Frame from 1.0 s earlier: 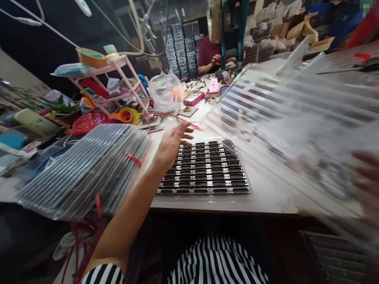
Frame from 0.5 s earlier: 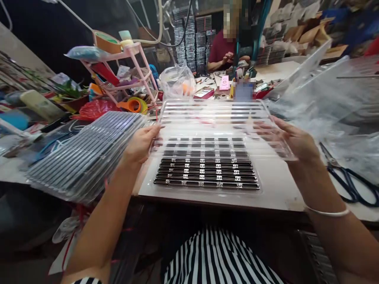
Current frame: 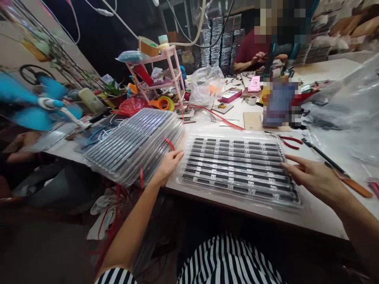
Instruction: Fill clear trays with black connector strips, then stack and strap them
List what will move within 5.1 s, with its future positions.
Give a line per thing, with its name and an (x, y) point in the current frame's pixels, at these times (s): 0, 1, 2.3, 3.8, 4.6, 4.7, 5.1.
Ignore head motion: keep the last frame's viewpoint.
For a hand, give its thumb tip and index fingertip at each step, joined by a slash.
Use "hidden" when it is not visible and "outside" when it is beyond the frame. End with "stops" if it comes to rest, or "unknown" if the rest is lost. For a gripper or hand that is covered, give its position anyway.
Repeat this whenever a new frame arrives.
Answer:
clear ribbed plastic tray: (236, 166) (234, 169) (228, 172) (234, 172) (225, 173) (225, 174) (228, 175)
clear ribbed tray with green sticker: (236, 171) (232, 173) (229, 166) (141, 127) stops
batch of black connector strips: (236, 168) (233, 170) (228, 168) (234, 168) (226, 170) (226, 170) (229, 172)
left hand: (185, 152)/(186, 154) (189, 164)/(193, 156) (192, 146)/(190, 152) (149, 144)/(138, 130) (195, 132)/(194, 131) (196, 134)/(194, 129) (196, 136)/(193, 131)
right hand: (279, 161)/(280, 155) (293, 165)/(277, 153) (276, 158)/(282, 170) (299, 176)/(293, 167) (283, 143)/(264, 137) (283, 145)/(264, 138) (286, 150)/(265, 145)

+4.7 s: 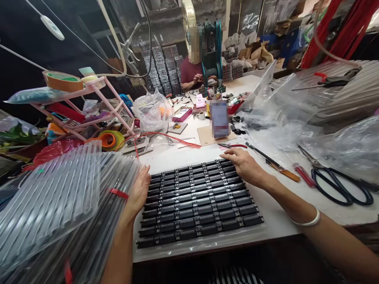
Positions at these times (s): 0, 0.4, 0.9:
clear ribbed plastic tray: (195, 207) (199, 207) (207, 207)
batch of black connector strips: (195, 202) (199, 203) (206, 202)
left hand: (150, 174)/(150, 165) (149, 178)/(149, 168) (137, 178)/(146, 172)
right hand: (235, 159)/(218, 156) (239, 163)/(221, 161) (238, 164)/(225, 161)

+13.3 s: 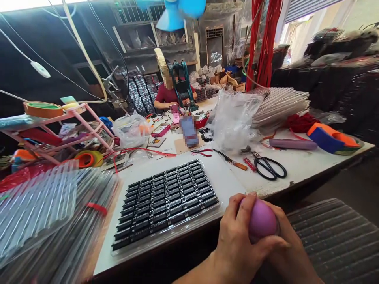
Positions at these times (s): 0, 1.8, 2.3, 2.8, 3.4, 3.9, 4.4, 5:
purple rounded bottle: (259, 221) (284, 121) stops

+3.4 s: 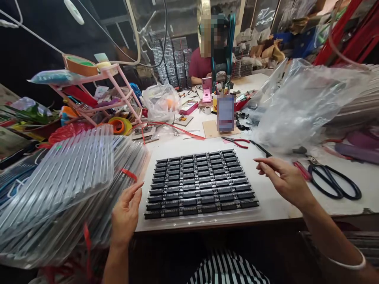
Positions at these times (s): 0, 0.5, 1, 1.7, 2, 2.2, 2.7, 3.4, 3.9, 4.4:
orange-handled tool: (282, 165) (282, 165) (282, 165) (282, 165) (282, 165) (282, 165) (285, 169) (229, 164) (188, 161) (183, 165)
left hand: (142, 189)/(144, 183) (148, 165)/(150, 162) (146, 167)/(149, 163) (143, 198)/(145, 188) (146, 209)/(146, 196) (156, 213)/(146, 195) (155, 209)/(151, 190) (164, 202)/(167, 188) (182, 199)/(179, 184) (182, 198)/(178, 186)
right hand: (260, 162)/(253, 160) (241, 150)/(234, 146) (236, 152)/(227, 147) (250, 182)/(251, 170) (250, 182)/(250, 170) (251, 183)/(251, 171) (278, 170)/(274, 167) unknown

